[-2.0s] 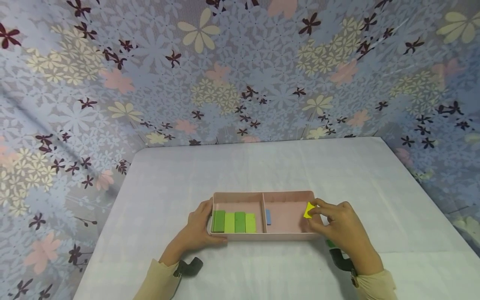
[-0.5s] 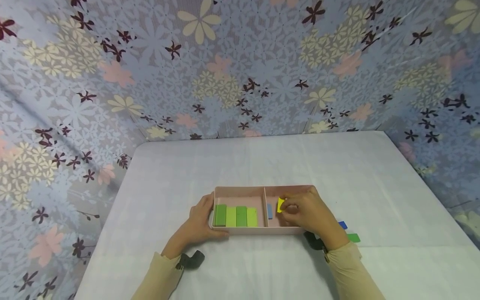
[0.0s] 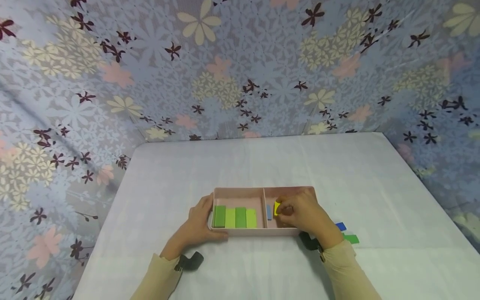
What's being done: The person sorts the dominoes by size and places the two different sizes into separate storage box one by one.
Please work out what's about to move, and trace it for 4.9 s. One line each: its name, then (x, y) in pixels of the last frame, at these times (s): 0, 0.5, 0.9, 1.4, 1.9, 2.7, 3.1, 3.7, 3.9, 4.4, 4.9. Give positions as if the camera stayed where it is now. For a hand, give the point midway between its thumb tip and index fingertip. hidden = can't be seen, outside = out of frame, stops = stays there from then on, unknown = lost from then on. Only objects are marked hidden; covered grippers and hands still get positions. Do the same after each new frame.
right hand: (283, 214) (282, 216) (281, 218) (280, 218) (278, 219) (289, 208) (306, 212) (325, 219) (331, 225) (343, 230) (343, 231)

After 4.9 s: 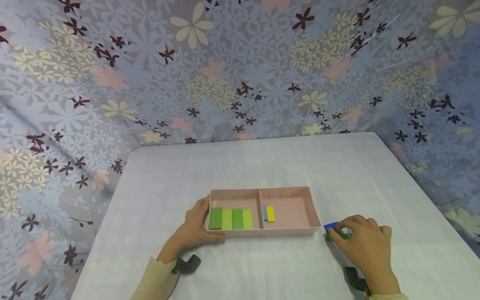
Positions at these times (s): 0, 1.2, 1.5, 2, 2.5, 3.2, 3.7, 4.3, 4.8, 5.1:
dark blue domino: (331, 227) (330, 225) (331, 225) (336, 217) (335, 205) (320, 198) (306, 198) (292, 202) (285, 204) (282, 206)
right hand: (337, 230) (335, 232) (336, 232) (340, 221) (340, 211) (325, 205) (313, 204) (299, 208) (292, 211) (290, 213)

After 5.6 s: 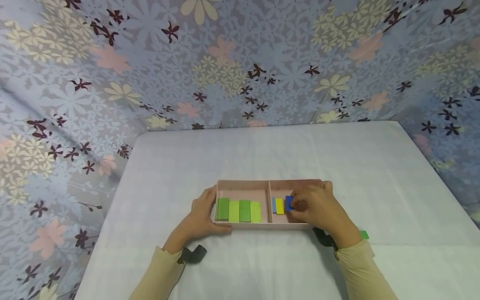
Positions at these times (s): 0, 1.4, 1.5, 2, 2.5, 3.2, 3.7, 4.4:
right hand: (295, 211) (293, 211) (295, 210) (293, 209) (298, 203) (337, 212) (350, 225) (355, 236)

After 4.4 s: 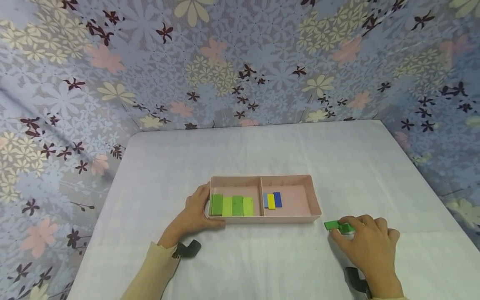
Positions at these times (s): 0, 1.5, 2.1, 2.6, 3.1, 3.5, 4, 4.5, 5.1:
small green domino: (346, 227) (348, 228) (336, 206) (321, 195) (308, 194) (296, 195) (287, 195) (284, 198) (283, 198)
right hand: (342, 227) (355, 230) (341, 209) (326, 197) (313, 196) (303, 197) (293, 197) (289, 198) (287, 199)

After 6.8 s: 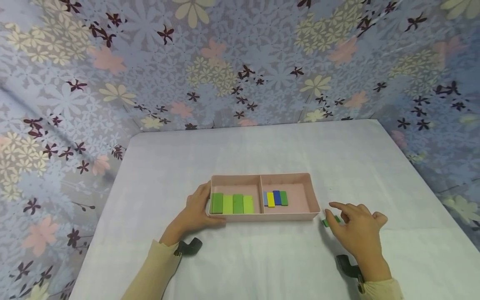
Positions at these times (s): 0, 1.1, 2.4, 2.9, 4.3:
small green domino: (331, 221) (331, 221) (321, 192) (307, 190) (289, 195)
right hand: (333, 207) (338, 222) (326, 194) (313, 191) (294, 199)

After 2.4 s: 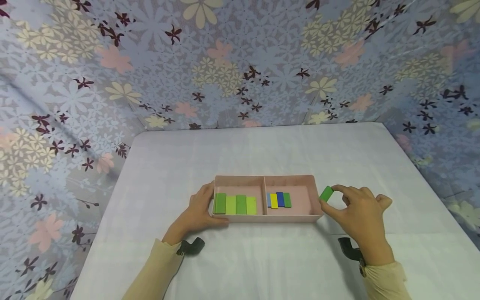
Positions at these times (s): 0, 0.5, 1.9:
small green domino: (326, 194) (311, 192) (293, 197)
right hand: (331, 196) (317, 194) (298, 201)

